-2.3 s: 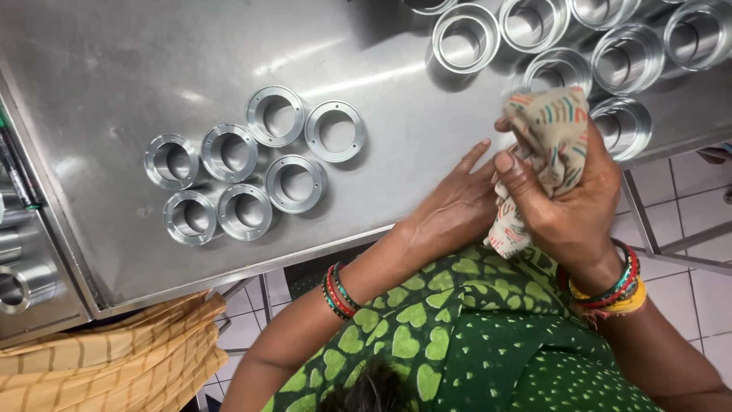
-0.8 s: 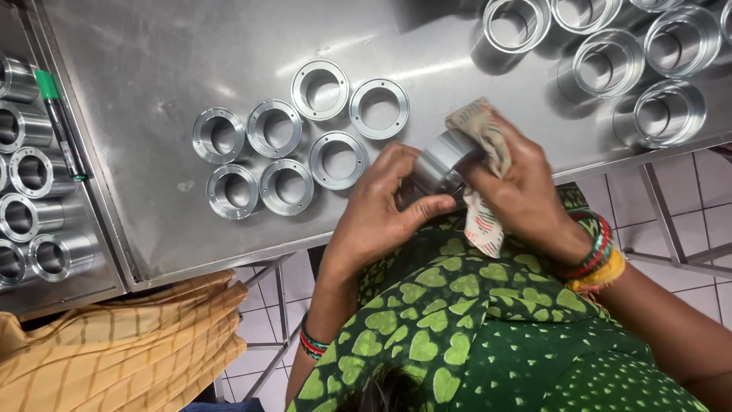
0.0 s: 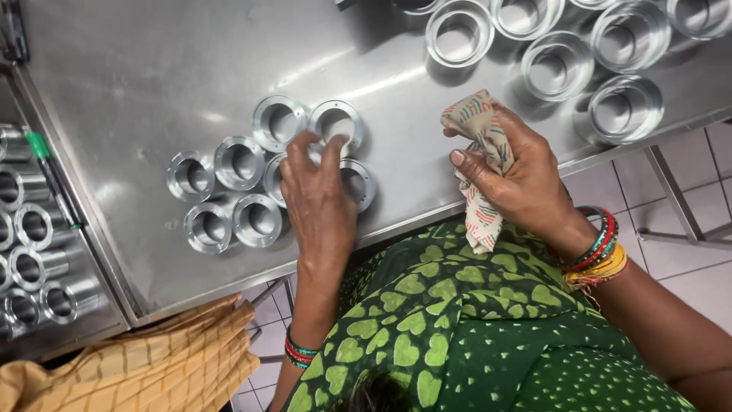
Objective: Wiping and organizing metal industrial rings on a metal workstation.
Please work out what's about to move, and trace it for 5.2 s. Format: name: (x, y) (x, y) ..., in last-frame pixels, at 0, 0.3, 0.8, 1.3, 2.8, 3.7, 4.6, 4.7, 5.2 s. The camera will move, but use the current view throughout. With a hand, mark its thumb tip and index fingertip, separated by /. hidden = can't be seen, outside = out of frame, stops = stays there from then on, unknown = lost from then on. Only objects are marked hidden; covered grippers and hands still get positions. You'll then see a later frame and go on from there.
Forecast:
patterned wiping cloth: (480, 154) (500, 144) (437, 167) (431, 169) (499, 156) (457, 169) (464, 162) (460, 166) (479, 167)
metal ring: (459, 32) (459, 32) (413, 182) (418, 193) hidden (391, 133) stops
metal ring: (416, 3) (416, 3) (416, 3) (416, 3) (417, 5) (433, 185) (392, 167) (394, 163) (440, 184)
left hand: (326, 180)/(338, 142) (445, 115)/(465, 58) (439, 193)/(434, 165) (435, 225)/(428, 202) (394, 85)/(413, 12) (444, 229)/(444, 195) (390, 184)/(355, 118) (414, 174)/(381, 115) (335, 192)/(326, 150)
right hand: (456, 156)/(454, 117) (469, 157)/(470, 119) (448, 181)/(439, 160) (416, 194)/(415, 168) (469, 161)/(471, 122) (454, 196)/(422, 152) (423, 197)/(427, 141) (419, 197)/(426, 142) (464, 177)/(461, 139)

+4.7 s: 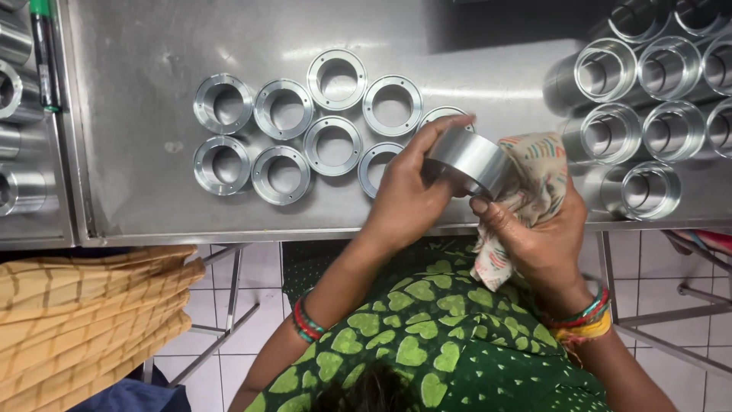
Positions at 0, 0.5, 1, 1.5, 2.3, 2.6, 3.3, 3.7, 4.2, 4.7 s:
patterned wiping cloth: (528, 189) (519, 197) (561, 178) (524, 206) (523, 199) (529, 194) (524, 191) (515, 190) (516, 197) (522, 183)
metal ring: (223, 104) (223, 104) (223, 104) (223, 104) (223, 104) (201, 135) (94, 131) (106, 114) stops
metal ring: (222, 165) (222, 165) (222, 165) (222, 165) (222, 165) (184, 199) (101, 190) (111, 177) stops
metal ring: (284, 110) (284, 110) (284, 110) (284, 110) (266, 99) (222, 80) (100, 30) outside stops
metal ring: (280, 175) (280, 175) (280, 175) (280, 175) (277, 200) (237, 202) (165, 215) (172, 199) stops
metal ring: (336, 79) (336, 79) (336, 79) (336, 79) (323, 71) (269, 41) outside outside outside hidden
metal ring: (333, 145) (333, 145) (333, 145) (335, 171) (308, 143) (259, 131) (122, 81) (113, 69) hidden hidden
metal ring: (392, 105) (392, 105) (392, 105) (391, 128) (375, 102) (314, 90) (158, 34) (152, 21) hidden hidden
metal ring: (384, 169) (384, 169) (384, 169) (370, 179) (347, 194) (301, 180) hidden hidden hidden hidden
metal ring: (445, 126) (445, 126) (445, 126) (451, 147) (408, 157) (362, 141) (204, 94) (206, 86) stops
metal ring: (469, 161) (476, 200) (441, 199) (446, 210) (402, 218) (364, 201) (222, 155) (215, 143) stops
left hand: (472, 180)/(470, 111) (386, 168)/(398, 122) (305, 147)/(318, 123) (430, 203)/(425, 145) (384, 214)/(386, 156) (342, 202)/(340, 150) (199, 157)/(192, 113) (202, 124)/(187, 61) outside (203, 140)/(126, 75)
right hand: (476, 204)/(500, 154) (502, 202)/(511, 166) (537, 173)/(548, 150) (511, 210)/(515, 198) (520, 206)/(521, 193) (524, 202)/(524, 200) (521, 199)/(527, 185) (511, 200)/(519, 180) (510, 206)/(518, 178) (522, 203)/(534, 167)

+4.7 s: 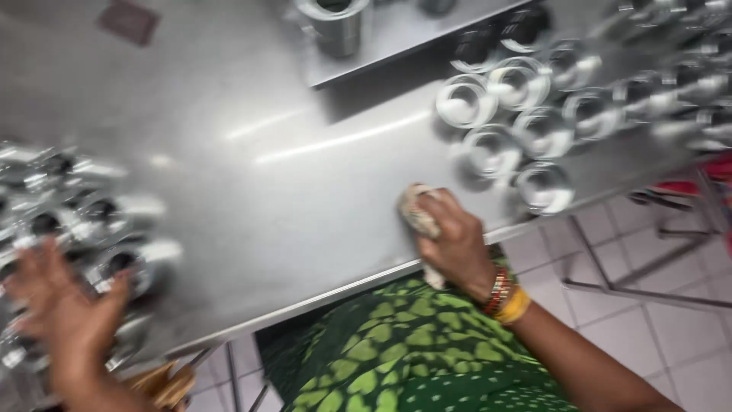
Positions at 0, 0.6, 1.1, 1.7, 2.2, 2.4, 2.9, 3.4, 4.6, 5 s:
patterned wiping cloth: (420, 213) (587, 151) (553, 153) (535, 146) (448, 133) (444, 140) (475, 183) (395, 212) (410, 219) (430, 217)
metal ring: (465, 101) (465, 101) (465, 101) (383, 124) (311, 143) stops
metal ring: (492, 151) (492, 151) (492, 151) (402, 175) (323, 195) (325, 197) (334, 194) stops
metal ring: (544, 188) (544, 188) (544, 188) (474, 187) (398, 206) (396, 208) (379, 221) (396, 243) (402, 244) (400, 234)
metal ring: (543, 132) (543, 132) (527, 155) (477, 173) (433, 189) (431, 188) (436, 183) stops
metal ring: (518, 82) (518, 82) hidden hidden (386, 145) (383, 145) (377, 145) stops
metal ring: (570, 65) (570, 65) (559, 89) (502, 96) (434, 137) (429, 139) (425, 134) stops
metal ring: (591, 113) (591, 113) (591, 113) (583, 131) (495, 118) (484, 119) (466, 117) stops
metal ring: (475, 48) (475, 48) (469, 72) (406, 112) (349, 104) (350, 104) (341, 108) stops
metal ring: (525, 29) (525, 29) (518, 54) (453, 79) (403, 96) (403, 96) (390, 99) stops
left hand: (133, 274)/(43, 244) (337, 184)/(345, 164) (562, 109)/(560, 62) (503, 145)/(494, 106) (415, 156)/(393, 113) (413, 155)/(392, 113) (367, 265)/(388, 235) (397, 281)/(393, 253) (418, 277)/(410, 254) (408, 277)/(398, 247)
right hand: (428, 228)/(422, 197) (563, 160)/(588, 131) (549, 172)/(568, 130) (525, 155)/(555, 119) (445, 156)/(461, 110) (446, 155)/(457, 113) (459, 184)/(467, 154) (391, 242)/(374, 203) (422, 238)/(399, 207) (421, 238)/(408, 198)

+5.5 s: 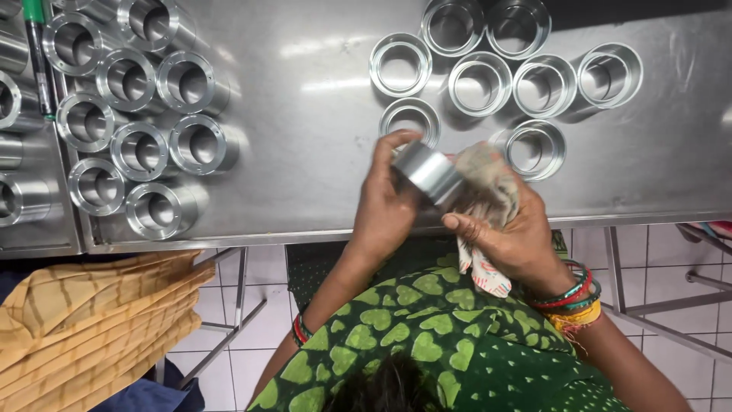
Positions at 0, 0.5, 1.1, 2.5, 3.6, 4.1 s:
patterned wiping cloth: (487, 200) (512, 180) (474, 170) (510, 186) (518, 186) (496, 194)
metal ring: (400, 64) (400, 64) (400, 64) (400, 64) (404, 120) (475, 201)
metal ring: (409, 122) (409, 122) (425, 157) (443, 166) (267, 97) (267, 97)
metal ring: (428, 174) (290, 179) (263, 171) stops
left hand: (429, 190)/(424, 130) (269, 175)/(287, 152) (428, 187)/(428, 166) (438, 187)/(437, 120) (419, 156)/(416, 133) (476, 239)/(475, 208)
right hand: (450, 219)/(458, 168) (486, 182)/(498, 140) (482, 199)/(478, 157) (464, 207)/(483, 151) (492, 190)/(501, 155) (474, 204)/(459, 168)

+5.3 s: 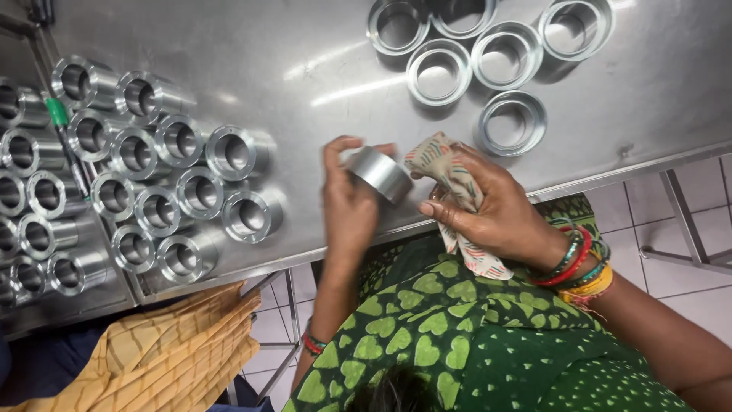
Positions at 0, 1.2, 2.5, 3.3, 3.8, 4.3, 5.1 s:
patterned wiping cloth: (448, 183) (495, 161) (417, 178) (436, 177) (442, 175) (449, 160) (472, 189)
metal ring: (178, 141) (178, 141) (178, 141) (178, 141) (153, 171) (143, 145) (143, 145)
metal ring: (199, 192) (199, 192) (199, 192) (199, 192) (168, 232) (155, 200) (155, 200)
metal ring: (379, 174) (281, 174) (281, 174) (273, 184) (231, 143) (163, 109) (174, 96)
metal ring: (230, 152) (230, 152) (230, 152) (230, 152) (178, 112) (124, 66) (124, 66)
metal ring: (247, 215) (247, 215) (247, 215) (236, 236) (238, 253) (228, 233) (228, 233)
metal ring: (511, 122) (401, 164) (368, 184) (316, 212) (250, 198) (233, 181) (202, 150)
left hand: (374, 180)/(360, 139) (425, 191)/(411, 170) (359, 204)/(327, 148) (302, 206)/(269, 182) (249, 188)/(233, 164) (241, 137)/(213, 92) outside
right hand: (427, 210)/(420, 165) (495, 189)/(489, 155) (394, 208)/(387, 164) (416, 189)/(409, 157) (422, 184)/(415, 152) (429, 171)/(430, 138) (461, 190)/(462, 176)

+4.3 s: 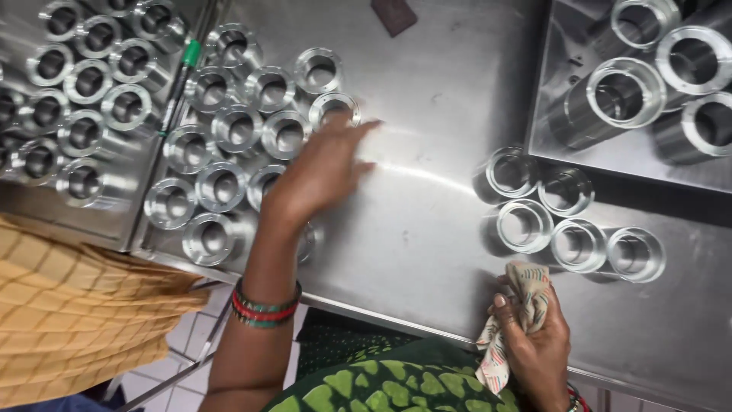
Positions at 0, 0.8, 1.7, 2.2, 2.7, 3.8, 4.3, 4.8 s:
patterned wiping cloth: (522, 303) (522, 338) (540, 334) (535, 327) (537, 320) (543, 327) (550, 330) (550, 331)
metal ring: (333, 113) (355, 111) stops
metal ring: (343, 203) (344, 166) stops
left hand: (374, 175)/(377, 127) (436, 56)/(465, 76) (499, 129)/(503, 113) (519, 153)/(525, 138) (515, 149)/(522, 142) (507, 137)/(521, 133) (504, 137)/(517, 134) (486, 117)/(497, 110)
right hand: (500, 301)/(513, 274) (509, 331)/(521, 322) (522, 323)/(566, 313) (520, 316)/(532, 307) (523, 313)/(535, 299) (526, 311)/(542, 299) (527, 318)/(549, 308) (529, 319)/(547, 306)

